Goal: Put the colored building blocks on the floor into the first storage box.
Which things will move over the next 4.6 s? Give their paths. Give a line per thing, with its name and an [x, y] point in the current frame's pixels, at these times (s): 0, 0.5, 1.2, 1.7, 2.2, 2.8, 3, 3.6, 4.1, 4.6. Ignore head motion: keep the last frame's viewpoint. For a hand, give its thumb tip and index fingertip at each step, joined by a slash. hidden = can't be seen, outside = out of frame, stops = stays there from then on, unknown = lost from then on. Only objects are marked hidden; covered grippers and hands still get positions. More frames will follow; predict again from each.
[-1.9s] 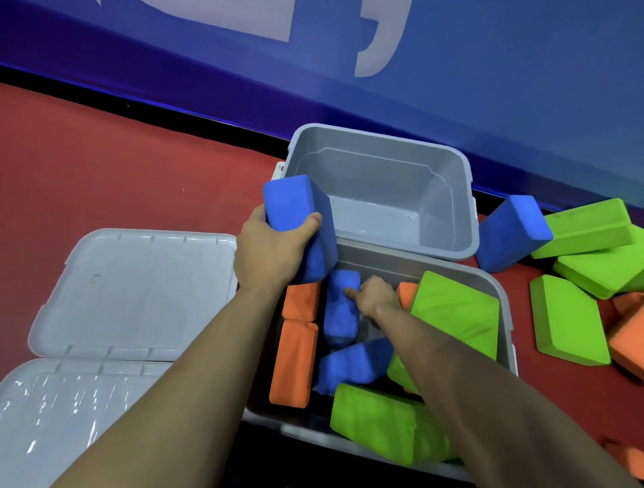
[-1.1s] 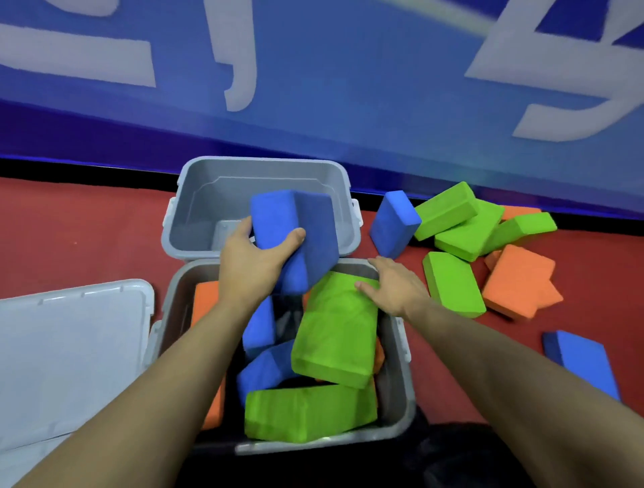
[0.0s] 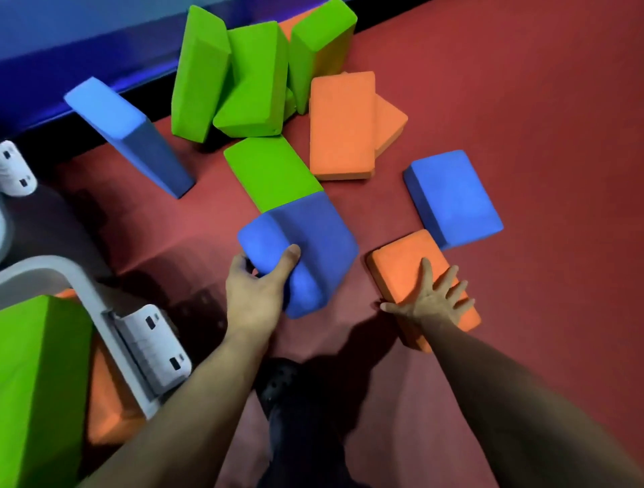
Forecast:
blue foam block: [301, 252] [252, 216] hidden hidden hidden outside outside outside outside outside
orange foam block: [422, 287] [382, 261] outside outside stops
left hand: [295, 250]/[274, 258] [234, 220]/[210, 221] unknown
right hand: [376, 303]/[429, 261] [330, 296]/[395, 238] outside outside outside outside outside outside outside outside

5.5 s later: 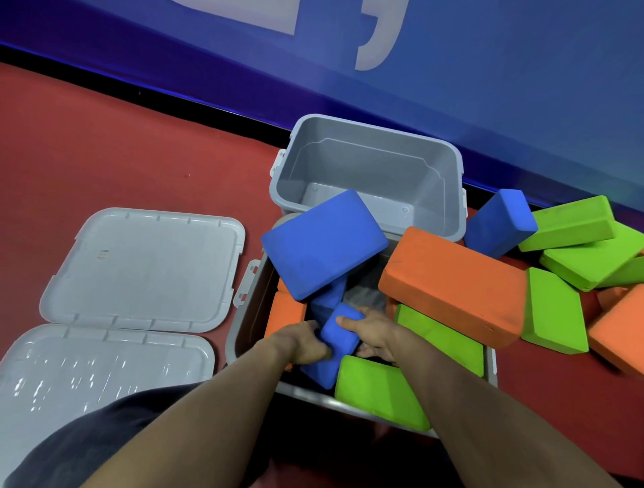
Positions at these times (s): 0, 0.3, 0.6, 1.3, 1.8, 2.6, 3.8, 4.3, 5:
blue foam block: [334, 344] [332, 348] [332, 345] [333, 344] [335, 342] [327, 342] [327, 335] [329, 333] [321, 339]
blue foam block: [328, 297] [328, 297] [328, 297] [328, 297] [328, 297] [328, 297] [346, 282] [340, 287] [340, 287]
left hand: [331, 353]/[320, 334] [328, 303]/[336, 310] [328, 296]/[342, 303] [324, 304]/[335, 314] [327, 301]/[331, 313] [357, 343]/[332, 303] [351, 331]/[325, 308] [355, 329]/[320, 305] [325, 324]/[291, 321]
right hand: [335, 319]/[341, 316] [337, 321]/[347, 313] [336, 319]/[347, 311] [334, 309]/[350, 324] [335, 302]/[349, 317] [332, 284]/[343, 303] [334, 284]/[343, 282] [340, 279]/[332, 306] [326, 312]/[340, 307]

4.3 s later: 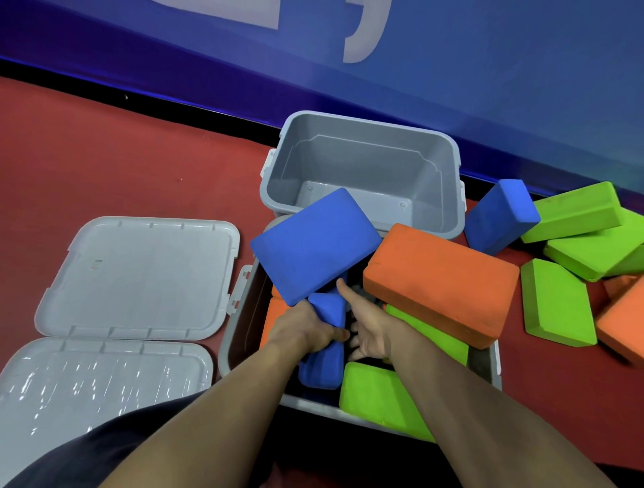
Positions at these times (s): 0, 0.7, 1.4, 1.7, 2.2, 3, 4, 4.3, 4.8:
blue foam block: [316, 246] [316, 246] [316, 246] [316, 246] [315, 243] [318, 247] [297, 317] stops
orange foam block: [441, 285] [441, 285] [441, 285] [441, 285] [442, 282] [480, 261] [516, 263] [509, 266] [483, 305]
green foam block: [431, 336] [431, 336] [431, 336] [431, 336] [431, 336] [431, 336] [458, 316] [446, 310] [450, 308]
left hand: [350, 335]/[315, 310] [320, 330]/[286, 328] [315, 328]/[265, 310] [317, 330]/[265, 306] [303, 274]/[293, 287] [301, 271]/[274, 294] [419, 314]/[413, 331] [406, 268]/[351, 274] [354, 240]/[322, 254]
right hand: [333, 283]/[328, 310] [320, 318]/[336, 311] [313, 316]/[334, 301] [316, 316]/[339, 307] [394, 258]/[407, 249] [505, 262]/[566, 278] [541, 275]/[613, 299] [542, 279]/[610, 304] [494, 314]/[551, 324]

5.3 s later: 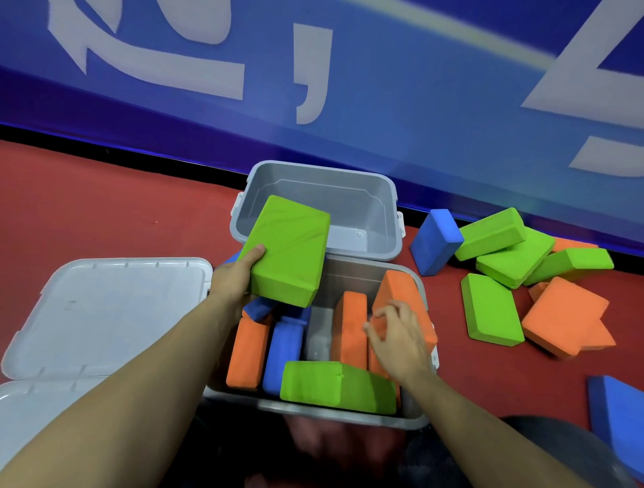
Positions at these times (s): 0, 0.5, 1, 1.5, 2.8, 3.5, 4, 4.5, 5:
blue foam block: [257, 302] [257, 302] [257, 302] [257, 302] [257, 302] [268, 262] [312, 258] [347, 300] [320, 302]
orange foam block: [404, 312] [388, 306] stops
green foam block: [287, 250] [277, 243] [276, 248] [269, 257] [220, 237] [221, 227] [234, 225] [231, 235] [237, 233]
left hand: [266, 249]/[260, 261] [268, 252]/[267, 259] [260, 245]/[249, 252] [245, 233]/[242, 240] [201, 220]/[201, 234] [198, 222]/[200, 236] [209, 214]/[208, 229] [215, 214]/[201, 227] [227, 215]/[204, 223]
right hand: [366, 325]/[376, 319] [309, 367]/[316, 348] [315, 401]/[313, 351] [325, 384]/[326, 346] [299, 351]/[329, 367] [249, 288]/[259, 299] [331, 273]/[367, 275] [361, 260]/[397, 274] [319, 273]/[356, 284]

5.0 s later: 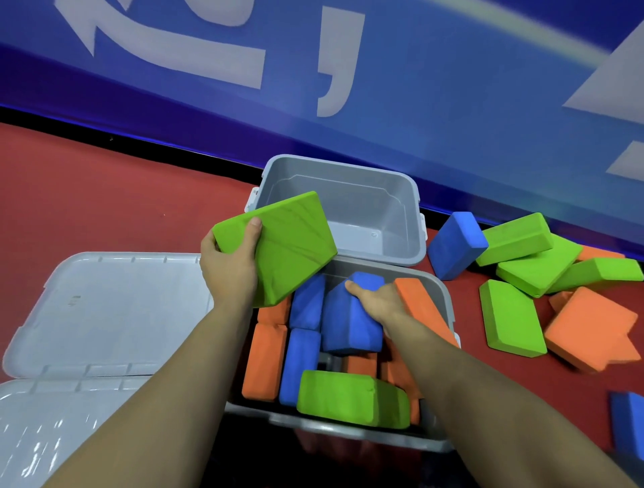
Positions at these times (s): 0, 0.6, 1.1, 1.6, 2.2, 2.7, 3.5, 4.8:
blue foam block: [352, 316] [335, 300] [334, 306] [335, 311] [345, 307] stops
green foam block: [279, 246] [273, 252] [275, 249] [287, 252] [289, 251] [291, 252] [293, 268] [307, 266]
green foam block: [353, 399] [353, 399] [353, 399] [353, 399] [345, 400] [362, 386] [375, 363] [332, 372]
left hand: [255, 218]/[226, 224] [259, 227]/[232, 234] [249, 227]/[235, 241] [261, 228]/[252, 238] [259, 224]/[242, 233] [262, 224]/[245, 235] [272, 234]/[241, 240] [289, 236]/[262, 239]
right hand: [345, 279]/[380, 291] [327, 282]/[344, 284] [329, 292]/[338, 287] [327, 294]/[342, 296] [303, 411]/[331, 384] [343, 388]/[361, 379] [373, 318]/[385, 334] [329, 348]/[349, 362]

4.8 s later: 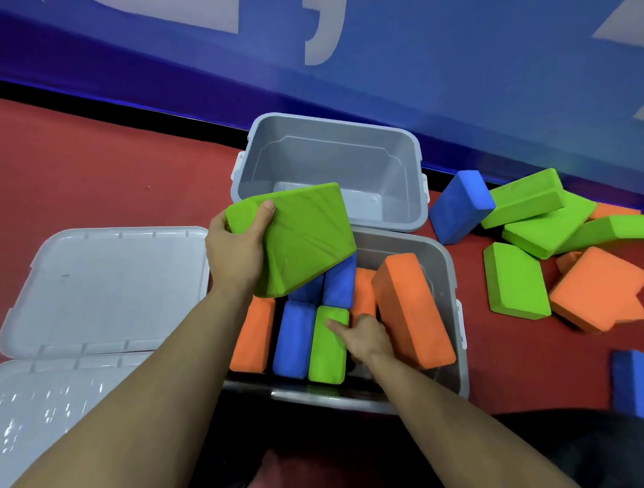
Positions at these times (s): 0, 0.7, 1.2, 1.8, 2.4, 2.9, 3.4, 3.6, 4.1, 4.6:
orange foam block: [413, 310] [414, 303] [394, 230] [360, 188] [355, 193] [348, 194] [338, 204] [327, 212] [316, 200] [290, 197]
green foam block: [295, 236] [301, 277] [285, 298] [285, 298] [285, 298] [285, 298] [285, 298] [285, 298] [285, 298] [286, 307]
orange foam block: [364, 293] [364, 293] [364, 293] [370, 312] [365, 307] [371, 304] [378, 295] [371, 284] [368, 284] [375, 274]
left hand: [270, 203]/[242, 207] [267, 233]/[253, 254] [341, 247]/[307, 258] [341, 211]/[325, 217] [340, 210]/[331, 214] [336, 207]/[321, 215] [324, 213]/[316, 221] [314, 216]/[302, 226] [286, 215]/[280, 219] [258, 215]/[254, 220]
right hand: [324, 320]/[346, 333] [416, 322]/[447, 302] [418, 261]/[414, 257] [372, 273]/[374, 286] [350, 329]/[360, 336] [357, 317]/[367, 326] [378, 261]/[395, 289] [369, 256]/[379, 279] [378, 248]/[385, 261] [309, 286]/[326, 284]

